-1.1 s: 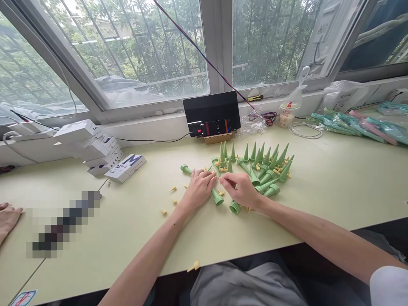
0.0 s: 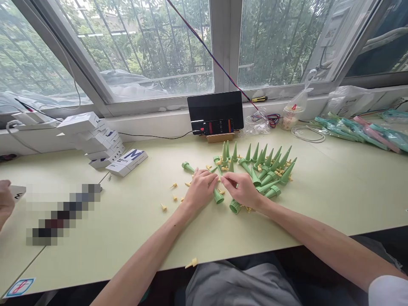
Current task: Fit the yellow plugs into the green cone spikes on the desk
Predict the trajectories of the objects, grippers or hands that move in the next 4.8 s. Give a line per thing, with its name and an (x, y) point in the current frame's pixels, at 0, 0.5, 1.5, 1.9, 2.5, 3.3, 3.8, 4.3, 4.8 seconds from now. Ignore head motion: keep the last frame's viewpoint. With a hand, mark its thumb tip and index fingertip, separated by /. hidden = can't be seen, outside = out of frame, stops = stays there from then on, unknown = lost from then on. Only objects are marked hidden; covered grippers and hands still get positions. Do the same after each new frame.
left hand: (217, 178)/(220, 182) (218, 176)/(221, 175) (218, 179)/(225, 175) (219, 176)/(222, 170) (219, 175)/(219, 182) (219, 176)/(219, 183) (217, 174)/(217, 180) (216, 174)/(215, 184) (220, 178)/(217, 189)
right hand: (222, 179)/(227, 189) (223, 175)/(223, 182) (222, 176)/(222, 175) (221, 177)/(220, 177) stops

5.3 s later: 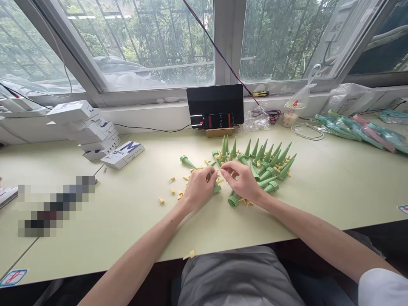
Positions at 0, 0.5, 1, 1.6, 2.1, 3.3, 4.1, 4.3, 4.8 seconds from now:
green cone spike: (216, 188) (208, 170) stops
left hand: (217, 172)/(216, 179) (209, 166)/(212, 166) (208, 165)/(211, 165) (211, 167)/(214, 166) (211, 167)/(216, 167) stops

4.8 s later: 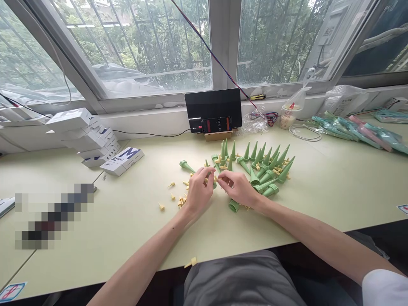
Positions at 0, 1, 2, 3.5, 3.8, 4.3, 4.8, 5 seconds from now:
right hand: (218, 181)/(218, 185) (220, 175)/(223, 178) (219, 175)/(221, 178) (218, 174)/(221, 185) (218, 179)/(218, 177) (218, 175)/(217, 179) stops

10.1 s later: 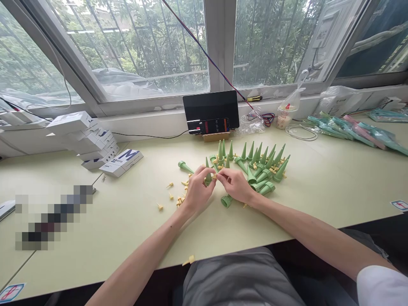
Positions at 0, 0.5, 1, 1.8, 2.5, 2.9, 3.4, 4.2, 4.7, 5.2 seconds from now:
green cone spike: (208, 172) (208, 172) (208, 171) (209, 172) (212, 171) (211, 171) (215, 175) (235, 158) stops
small yellow plug: (214, 177) (215, 176) (214, 176) (214, 176) (214, 180) (216, 176) (221, 182) hidden hidden hidden
left hand: (214, 178)/(218, 175) (214, 179)/(217, 175) (214, 179)/(217, 174) (214, 179)/(217, 175) (220, 181)/(219, 167) (221, 179)/(218, 167) (217, 185)/(224, 180) (213, 178)/(220, 174) (215, 180)/(221, 180) (216, 181)/(222, 182)
right hand: (216, 175)/(219, 183) (216, 177)/(216, 180) (217, 177)/(217, 180) (217, 177)/(219, 180) (216, 180)/(221, 184) (218, 175)/(219, 182) (221, 171)/(220, 165) (239, 154)/(239, 158) (235, 155)/(234, 158) (235, 155)/(233, 158)

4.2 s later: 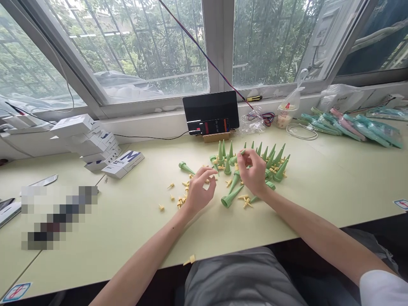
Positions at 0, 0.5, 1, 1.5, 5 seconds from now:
left hand: (214, 178)/(220, 175) (215, 181)/(221, 181) (216, 181)/(222, 183) (215, 182)/(222, 183) (270, 239)/(259, 241)
right hand: (239, 154)/(239, 158) (235, 155)/(234, 159) (235, 155)/(233, 159) (232, 158)/(231, 152) (214, 207)/(219, 212)

